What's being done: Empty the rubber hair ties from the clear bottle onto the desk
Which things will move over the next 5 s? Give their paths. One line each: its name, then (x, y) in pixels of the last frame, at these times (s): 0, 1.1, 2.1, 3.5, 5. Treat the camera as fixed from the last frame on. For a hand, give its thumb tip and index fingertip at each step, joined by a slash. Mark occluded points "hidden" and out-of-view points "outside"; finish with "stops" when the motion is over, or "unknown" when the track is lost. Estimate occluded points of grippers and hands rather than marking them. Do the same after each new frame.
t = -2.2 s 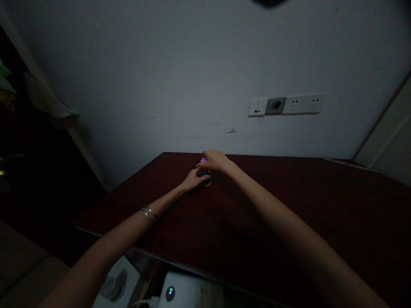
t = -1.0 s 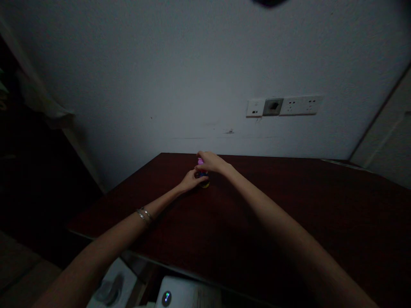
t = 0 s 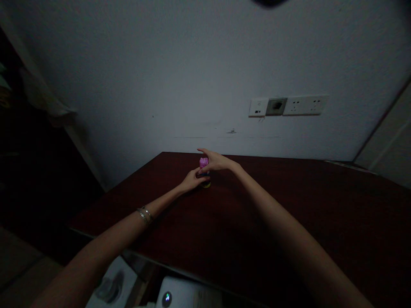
clear plastic bottle: (205, 175) (205, 174) (212, 149) (213, 157) (220, 154)
pink bottle cap: (204, 162) (222, 166) stops
red rubber hair ties: hidden (204, 169) (211, 144) hidden (216, 161)
blue rubber hair ties: hidden (205, 174) (211, 149) hidden (220, 155)
left hand: (209, 178)/(210, 172) (209, 179)/(208, 172) (216, 150)/(213, 147) (214, 167)/(217, 161) (216, 167)/(216, 161)
right hand: (202, 171)/(197, 150) (222, 166)/(218, 159) (214, 166)/(211, 155) (214, 158)/(210, 143) (225, 148)/(228, 139)

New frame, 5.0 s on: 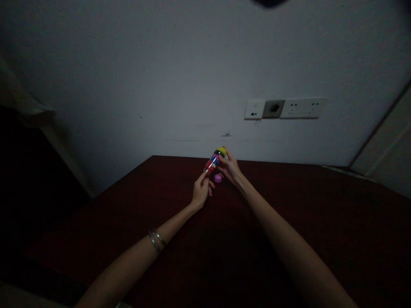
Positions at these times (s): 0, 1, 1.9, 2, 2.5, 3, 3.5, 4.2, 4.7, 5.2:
red rubber hair ties: (209, 170) (207, 170) (206, 172) (206, 172) (208, 173) (208, 173) (209, 173) (215, 192) stops
left hand: (209, 178)/(209, 170) (210, 179)/(207, 176) (208, 188)/(207, 174) (210, 189)/(208, 175) (211, 179)/(209, 179) (211, 181)/(210, 177) (209, 178)/(208, 177) (208, 179)/(205, 183) (208, 178)/(209, 178) (203, 175)/(203, 180)
right hand: (219, 156)/(223, 145) (213, 159)/(217, 144) (211, 162)/(213, 143) (211, 162)/(213, 143) (212, 161)/(215, 144) (212, 160)/(214, 143) (215, 159)/(217, 142) (217, 155)/(219, 140) (213, 159)/(215, 142) (214, 159)/(217, 142)

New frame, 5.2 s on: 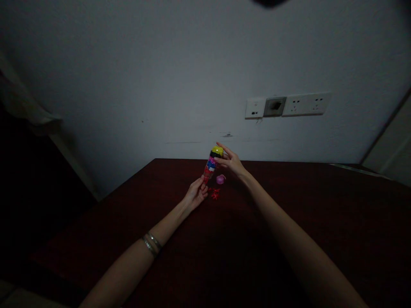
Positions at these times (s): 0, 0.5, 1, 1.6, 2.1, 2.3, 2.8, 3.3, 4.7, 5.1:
clear plastic bottle: (213, 163) (213, 161) (212, 164) (214, 163) (214, 165) (214, 165) (215, 164) (211, 167) (201, 163) (201, 162)
left hand: (205, 177)/(204, 182) (206, 177)/(208, 178) (207, 177)/(210, 180) (206, 176)/(209, 180) (209, 178)/(209, 181) (211, 179)/(210, 182) (207, 181)/(209, 182) (209, 165)/(214, 167) (203, 166)/(204, 158) (204, 166)/(205, 157)
right hand: (215, 159)/(217, 142) (215, 160)/(218, 142) (214, 164)/(213, 145) (216, 162)/(218, 144) (215, 163)/(216, 147) (216, 163)/(217, 147) (218, 160)/(219, 144) (213, 163)/(212, 148) (202, 185)/(206, 169) (205, 186)/(205, 171)

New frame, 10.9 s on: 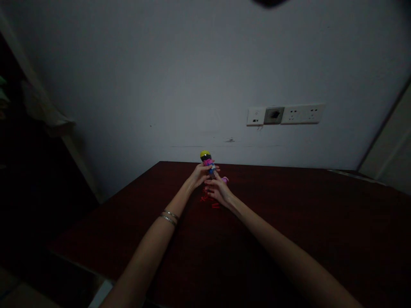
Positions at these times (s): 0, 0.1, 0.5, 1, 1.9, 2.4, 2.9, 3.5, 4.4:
blue rubber hair ties: (211, 170) (211, 170) (205, 170) (211, 171) (208, 171) (205, 192) stops
left hand: (212, 166)/(214, 161) (211, 166)/(213, 161) (204, 163)/(205, 160) (210, 166)/(212, 160) (205, 163)/(206, 160) (214, 168)/(217, 162) (211, 167)/(213, 162) (207, 165)/(207, 160) (211, 166)/(211, 163)

